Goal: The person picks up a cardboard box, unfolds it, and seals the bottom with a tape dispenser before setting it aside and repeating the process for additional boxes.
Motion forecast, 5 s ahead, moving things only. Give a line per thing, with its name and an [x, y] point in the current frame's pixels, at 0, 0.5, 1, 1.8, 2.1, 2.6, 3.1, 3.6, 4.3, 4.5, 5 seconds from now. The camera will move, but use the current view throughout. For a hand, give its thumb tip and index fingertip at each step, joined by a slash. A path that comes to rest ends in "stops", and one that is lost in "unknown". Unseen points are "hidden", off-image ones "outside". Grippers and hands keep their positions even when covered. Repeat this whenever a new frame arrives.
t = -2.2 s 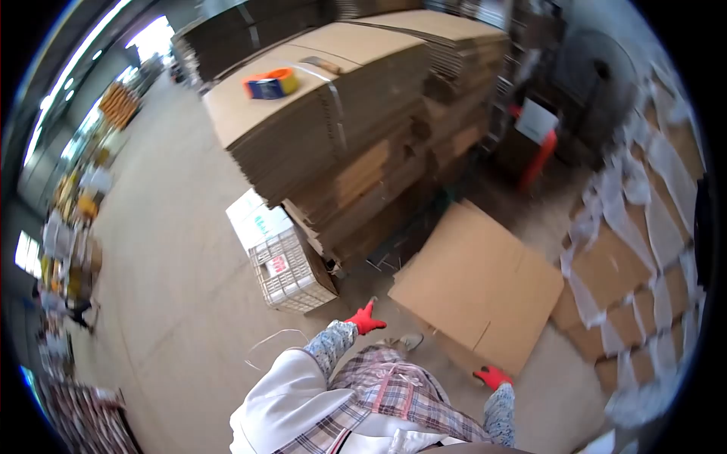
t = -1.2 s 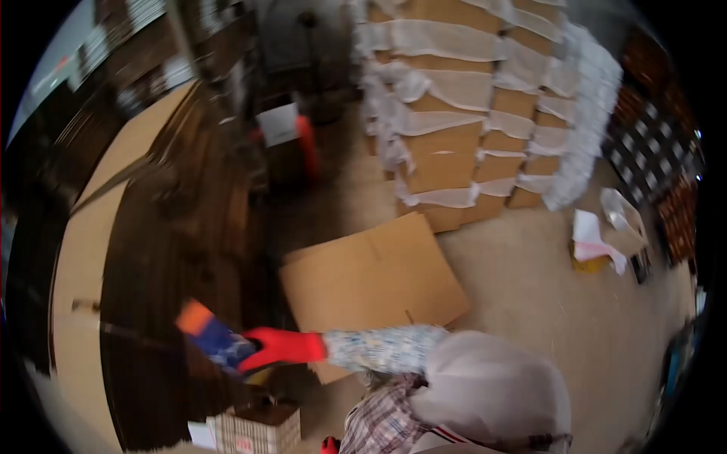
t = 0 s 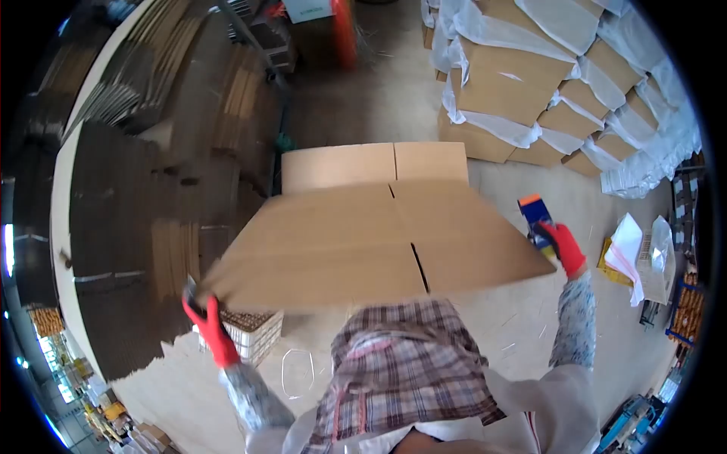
orange and blue tape dispenser: [537, 224] [456, 232] [521, 196] [331, 225] [332, 249] [434, 198] [330, 288] [325, 324] [310, 281] [461, 282] [470, 233]
brown cardboard box: [381, 244] [351, 243] [362, 246] [355, 257] [359, 263] [348, 262] [343, 240] [330, 239] [357, 259] [358, 264] [354, 258]
left hand: [215, 294]/[193, 282] [191, 174]/[178, 162] [243, 234]/[250, 183] [283, 261]/[285, 221] [279, 316]/[265, 289] [241, 232]/[248, 222] [218, 240]/[217, 225] [249, 288]/[251, 273] [270, 256]/[265, 251] [263, 254]/[255, 250] [254, 257]/[257, 251]
right hand: [541, 230]/[536, 225] [457, 298]/[480, 271] [517, 213]/[520, 206] [378, 288]/[384, 261] [365, 297]/[373, 273] [417, 251]/[424, 214] [340, 279]/[320, 268] [338, 299]/[322, 288] [304, 287]/[318, 278] [471, 286]/[466, 278] [455, 259]/[463, 257]

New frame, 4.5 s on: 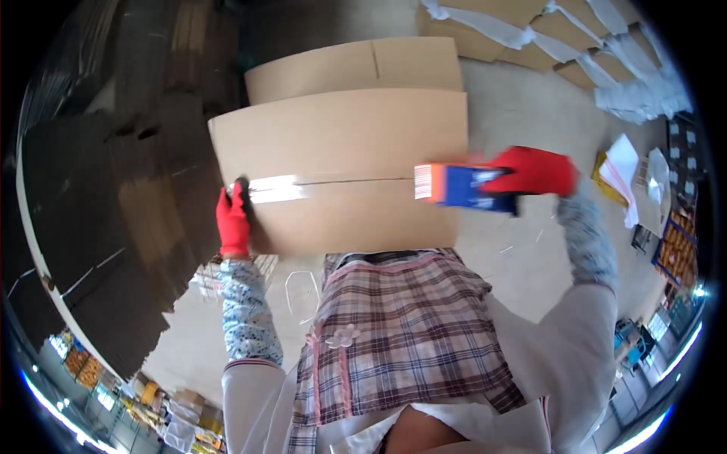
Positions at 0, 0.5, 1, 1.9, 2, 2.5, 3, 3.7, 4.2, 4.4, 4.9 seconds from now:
orange and blue tape dispenser: [463, 186] [475, 133] [497, 215] [524, 122] [453, 165] [565, 121] [526, 107] [350, 147] [436, 107] [398, 99] [297, 186]
brown cardboard box: [346, 176] [345, 168] [549, 132] stops
brown cardboard box: [358, 66] [358, 66] [362, 118] [358, 147] [344, 137] [362, 133] [364, 140] [373, 171] [348, 170] [356, 161] [317, 123]
left hand: [237, 187]/[229, 184] [229, 192]/[231, 184] [315, 147]/[305, 145] [197, 92]/[181, 82] [165, 82]/[150, 71] [129, 145]/[123, 124] [247, 182]/[222, 138] [269, 229]/[265, 201] [209, 154]/[232, 132] [241, 138]/[242, 130] [235, 221]/[244, 168]
right hand: [487, 195]/[477, 184] [457, 161]/[464, 159] [495, 212]/[493, 215] [510, 168]/[500, 123] [444, 229]/[436, 179] [538, 173]/[551, 113] [514, 112]/[517, 85] [378, 176]/[384, 157] [427, 153]/[446, 110] [403, 144]/[419, 118] [338, 188]/[316, 174]

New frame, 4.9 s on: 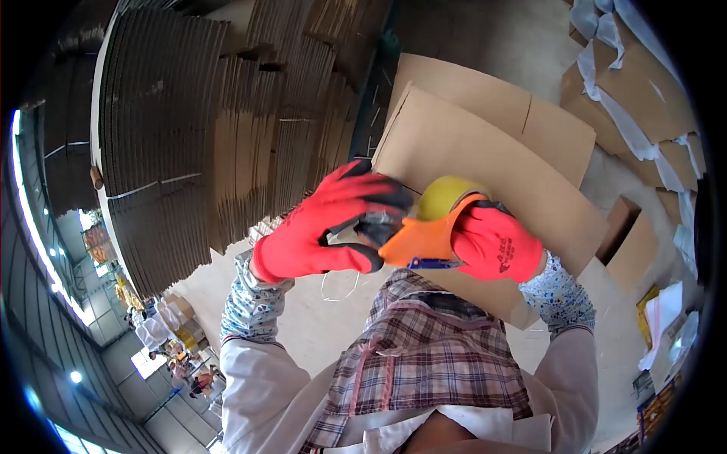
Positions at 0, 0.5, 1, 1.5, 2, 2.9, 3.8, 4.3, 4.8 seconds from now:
orange and blue tape dispenser: [423, 230] [433, 224] [518, 287] [576, 264] [537, 328] [632, 260] [630, 286] [629, 301] [542, 300]
brown cardboard box: [483, 187] [473, 204] [460, 205] [448, 192] [606, 208] stops
brown cardboard box: [505, 102] [505, 102] [505, 102] [505, 102] [505, 102] [487, 191] [472, 202] [473, 210] [463, 220]
left hand: [364, 275]/[390, 204] [367, 158]/[359, 154] [376, 163]/[363, 151] [369, 163]/[360, 151] [502, 237]/[516, 224] [277, 98]/[237, 83] [346, 188]/[328, 127] [361, 192]/[349, 144] [403, 216]/[409, 161]
right hand: [460, 253]/[450, 232] [448, 247]/[461, 238] [543, 310]/[537, 291] [566, 272]/[571, 267] [552, 313]/[546, 310] [630, 276]/[635, 258] [612, 288]/[611, 297] [608, 312]/[634, 273] [540, 321]/[561, 292]

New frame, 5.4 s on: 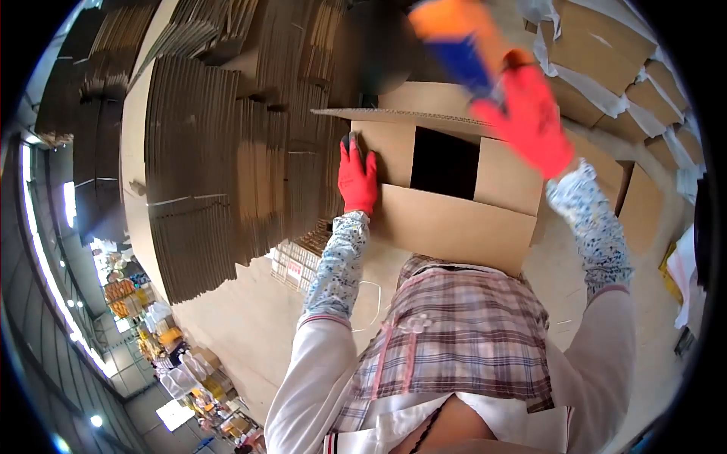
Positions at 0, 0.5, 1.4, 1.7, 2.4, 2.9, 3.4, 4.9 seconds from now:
orange and blue tape dispenser: [460, 48] [391, 184] [401, 220] [402, 220] [402, 195] [396, 198] [546, 204] [603, 203]
brown cardboard box: [443, 187] [443, 174] [434, 169] [438, 171] [430, 173] [438, 181] [447, 190] [660, 251]
brown cardboard box: [432, 98] [432, 98] [432, 98] [432, 98] [432, 98] [432, 98] [432, 98] [485, 161]
left hand: [360, 156]/[344, 140] [354, 148]/[348, 149] [350, 172]/[354, 152] [372, 185]/[384, 183] [315, 181]/[310, 182] [360, 179]/[354, 177] [360, 175]/[349, 171] [312, 179]/[312, 170]
right hand: [477, 144]/[482, 100] [421, 214]/[411, 185] [427, 211]/[415, 208] [431, 220]/[420, 215] [417, 206]/[425, 193] [404, 201]/[413, 195] [546, 220]/[549, 214] [597, 209]/[597, 198]

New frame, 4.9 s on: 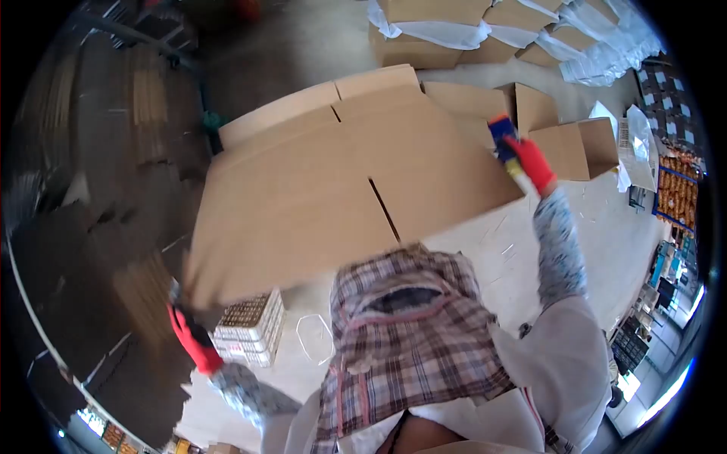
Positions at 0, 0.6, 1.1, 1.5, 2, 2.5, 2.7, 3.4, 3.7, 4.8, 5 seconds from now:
orange and blue tape dispenser: [505, 145] [423, 150] [432, 119] [501, 91] [475, 145] [278, 214] [270, 220] [271, 213] [268, 272] [271, 259] [268, 263]
brown cardboard box: [346, 193] [314, 194] [316, 173] [326, 235] [322, 217] [323, 224] [323, 227] [329, 212] [302, 208] [298, 214] [321, 212]
left hand: [184, 294]/[180, 280] [124, 218]/[116, 210] [124, 192]/[112, 182] [149, 307]/[123, 246] [269, 235]/[236, 203] [252, 272]/[226, 243] [252, 324]/[227, 306] [219, 238]/[213, 235] [177, 281]/[183, 254] [191, 270]/[187, 274] [240, 253]/[227, 251]
right hand: [501, 154]/[497, 142] [433, 208]/[433, 163] [440, 174]/[442, 135] [481, 136]/[498, 127] [464, 148]/[471, 139] [317, 240]/[317, 220] [308, 254]/[303, 228] [314, 247]/[305, 215] [308, 265]/[282, 261] [287, 267]/[298, 248] [277, 268]/[291, 252]

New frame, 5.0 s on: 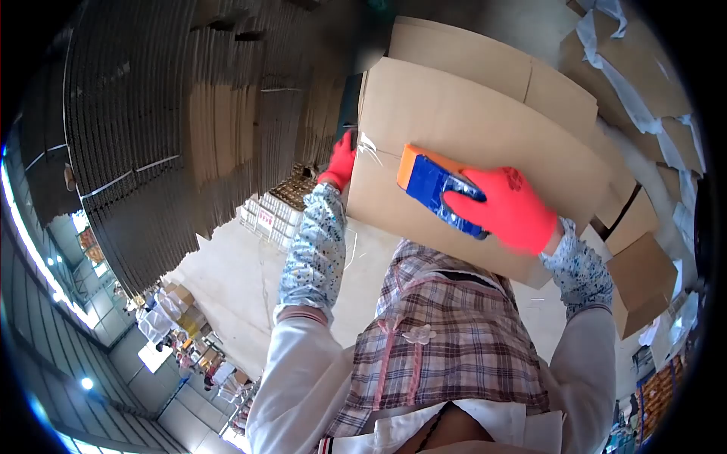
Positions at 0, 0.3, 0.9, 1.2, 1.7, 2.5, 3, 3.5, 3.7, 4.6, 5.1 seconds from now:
orange and blue tape dispenser: [438, 187] [441, 193] [581, 224] [572, 248] [569, 241] [640, 248] [571, 261] [653, 279] [679, 266] [601, 269] [650, 209]
brown cardboard box: [477, 165] [486, 177] [484, 176] [486, 170] [683, 246] stops
brown cardboard box: [500, 62] [500, 62] [500, 62] [500, 62] [473, 125] [482, 111] [451, 142] [471, 104] [476, 138] [475, 158] [478, 171]
left hand: [365, 142]/[346, 131] [377, 137]/[364, 128] [359, 135]/[347, 122] [407, 136]/[421, 138] [383, 138]/[362, 132] [313, 11]/outside [284, 48]/[255, 37] [309, 33]/outside [352, 143]/[372, 57] [364, 155]/[356, 107] [444, 169]/[427, 127]
right hand: [453, 203]/[466, 193] [467, 220]/[474, 207] [583, 222]/[586, 219] [582, 250]/[574, 245] [560, 236]/[560, 240] [636, 292]/[650, 249] [537, 327]/[570, 273] [625, 300]/[649, 283] [650, 281]/[655, 271] [605, 302]/[640, 276] [589, 270]/[624, 239]

